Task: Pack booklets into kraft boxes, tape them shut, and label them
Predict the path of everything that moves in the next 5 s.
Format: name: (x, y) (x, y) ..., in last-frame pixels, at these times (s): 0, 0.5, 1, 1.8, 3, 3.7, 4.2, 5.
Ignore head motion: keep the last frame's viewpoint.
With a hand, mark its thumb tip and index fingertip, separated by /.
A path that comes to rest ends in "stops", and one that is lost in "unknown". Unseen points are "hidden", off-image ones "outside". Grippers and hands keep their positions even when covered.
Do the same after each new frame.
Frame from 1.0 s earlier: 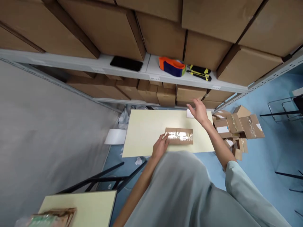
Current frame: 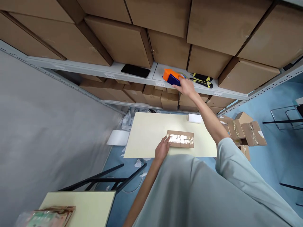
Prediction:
orange and blue tape dispenser: (173, 78) (184, 138) (185, 139) (184, 141) (187, 138) (189, 139) (189, 140) (210, 142)
left hand: (169, 142)/(171, 136) (171, 144)/(172, 137) (172, 135)/(174, 135) (174, 140)/(174, 140) (165, 138)/(165, 138) (170, 138)/(166, 131) (182, 148)/(175, 130) (185, 148)/(177, 132)
right hand: (169, 85)/(176, 83) (185, 141)/(187, 142) unknown

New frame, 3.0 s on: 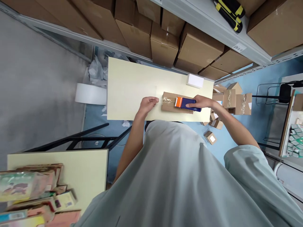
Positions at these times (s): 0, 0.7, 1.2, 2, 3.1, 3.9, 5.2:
small kraft cardboard box: (178, 103) (178, 103) (182, 106) (183, 106) (183, 106) (183, 105) (181, 106)
orange and blue tape dispenser: (187, 103) (189, 106) (190, 106) (212, 110) (212, 110) (209, 103) outside
left hand: (160, 101)/(159, 100) (164, 102)/(159, 93) (179, 114)/(172, 92) (182, 113)/(174, 95) (181, 110)/(174, 94) (181, 110)/(173, 95) (171, 112)/(173, 96)
right hand: (183, 109)/(194, 108) (183, 110)/(193, 108) (184, 111)/(192, 109) (207, 113)/(210, 113) (208, 108)/(213, 109) (206, 105)/(209, 104) outside

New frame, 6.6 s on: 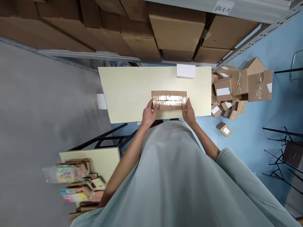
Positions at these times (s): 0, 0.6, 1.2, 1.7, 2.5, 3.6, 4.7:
small kraft cardboard box: (169, 100) (168, 100) (170, 101) (169, 108) (168, 106) (170, 99) (171, 103)
left hand: (159, 104)/(154, 97) (164, 98)/(151, 88) (162, 113)/(154, 100) (153, 103)/(154, 100) (160, 118)/(156, 108) (155, 108)/(155, 103) (179, 81)/(182, 73)
right hand: (182, 105)/(189, 95) (177, 101)/(181, 91) (180, 111)/(188, 99) (181, 103)/(183, 103) (180, 117)/(180, 108) (185, 104)/(186, 105) (194, 74)/(195, 71)

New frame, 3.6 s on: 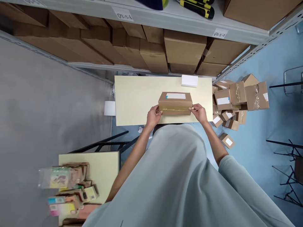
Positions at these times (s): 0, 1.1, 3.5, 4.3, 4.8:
white shipping label: hidden (189, 80) (177, 74) (172, 78) (173, 77)
left hand: (161, 111)/(161, 106) (183, 88)/(186, 82) (179, 78)/(176, 75) (166, 80)/(165, 83) (165, 80)/(166, 83)
right hand: (189, 107)/(189, 109) (197, 83)/(197, 80) (188, 80)/(186, 80) (181, 85)/(183, 83) (181, 85)/(184, 82)

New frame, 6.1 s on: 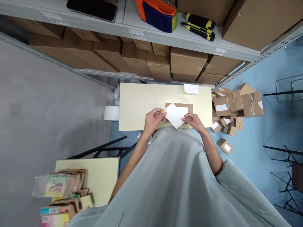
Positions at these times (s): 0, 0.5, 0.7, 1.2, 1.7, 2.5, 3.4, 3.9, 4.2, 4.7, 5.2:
white shipping label: (174, 115) (178, 119) (178, 120) (178, 120) (179, 119) (181, 118) (162, 112) (147, 113) (140, 116) (146, 114) (170, 110)
label backing paper: hidden hidden hidden hidden hidden hidden (136, 114) (67, 95) hidden hidden hidden
left hand: (168, 112)/(164, 111) (170, 112)/(167, 113) (169, 114)/(166, 115) (169, 117)/(166, 118) (169, 117)/(167, 119) (180, 123)/(179, 124) (118, 111)/(118, 113) (66, 95)/(62, 95) unknown
right hand: (181, 119)/(183, 119) (184, 123)/(186, 125) (185, 124)/(186, 125) (187, 123)/(187, 124) (188, 122)/(188, 123) (179, 123)/(179, 124) (177, 113)/(177, 115) (152, 114)/(154, 116) (146, 122)/(149, 124) (151, 113)/(155, 117) (173, 107)/(173, 111)

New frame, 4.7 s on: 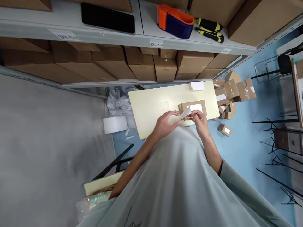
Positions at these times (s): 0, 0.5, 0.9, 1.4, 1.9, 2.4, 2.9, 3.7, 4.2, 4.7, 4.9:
white shipping label: (185, 114) (197, 107) (202, 106) (207, 107) (200, 116) (205, 109) (206, 105) (209, 107) (202, 110) (195, 107) (190, 106)
left hand: (181, 121)/(178, 117) (193, 107)/(189, 110) (201, 106)/(196, 110) (205, 107)/(200, 110) (204, 109)/(198, 106) (203, 110)/(198, 113) (204, 111)/(201, 113) (203, 110)/(198, 110) (203, 111)/(198, 115) (193, 108)/(191, 111) (189, 106)/(187, 108)
right hand: (191, 113)/(191, 115) (203, 104)/(199, 107) (207, 106)/(206, 108) (212, 106)/(211, 109) (207, 118)/(204, 119) (211, 107)/(209, 109) (211, 103)/(209, 106) (214, 106)/(213, 108) (204, 106)/(205, 107) (196, 104)/(198, 104) (194, 106)/(196, 107)

